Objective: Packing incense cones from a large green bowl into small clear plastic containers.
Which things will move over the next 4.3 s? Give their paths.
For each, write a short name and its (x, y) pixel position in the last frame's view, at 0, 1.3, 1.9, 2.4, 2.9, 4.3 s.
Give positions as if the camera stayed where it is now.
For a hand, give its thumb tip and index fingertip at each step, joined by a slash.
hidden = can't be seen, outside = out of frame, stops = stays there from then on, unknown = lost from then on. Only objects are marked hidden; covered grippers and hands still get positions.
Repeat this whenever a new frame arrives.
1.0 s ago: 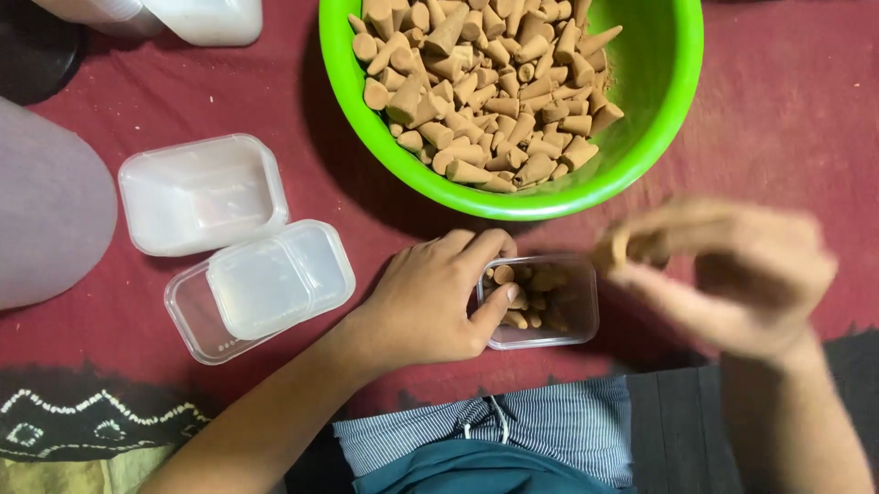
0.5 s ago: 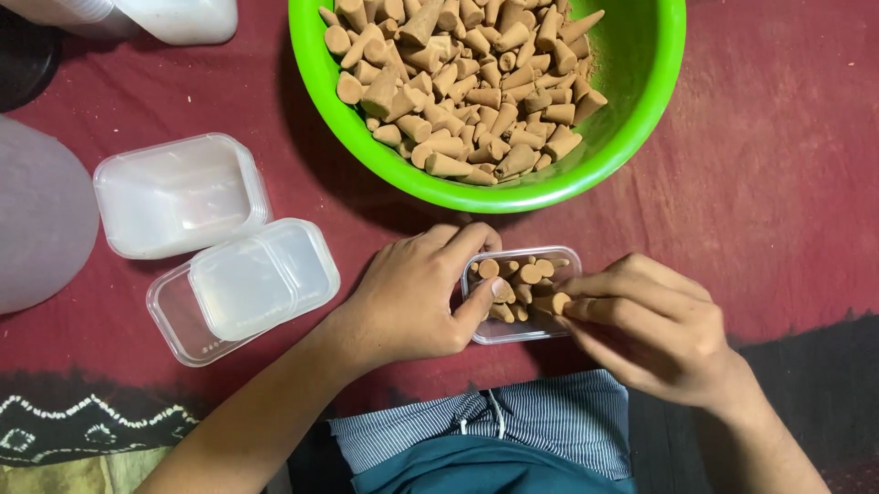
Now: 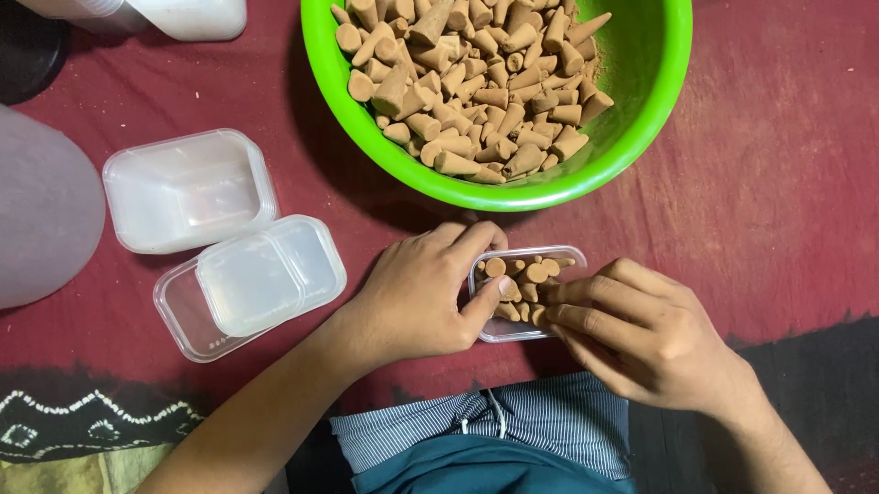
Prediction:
tan incense cone: hidden hidden (605, 294) (554, 335) (531, 319) hidden
left hand: (500, 287)/(498, 256) (499, 303)/(498, 263) (505, 304)/(499, 265) (509, 287)/(506, 257) (505, 285)/(506, 258) (532, 319)/(504, 259)
right hand: (555, 331)/(550, 314) (574, 49)/(601, 61) (626, 316)/(624, 295) (586, 347)/(574, 340) (569, 326)/(543, 319) (608, 250)/(609, 226)

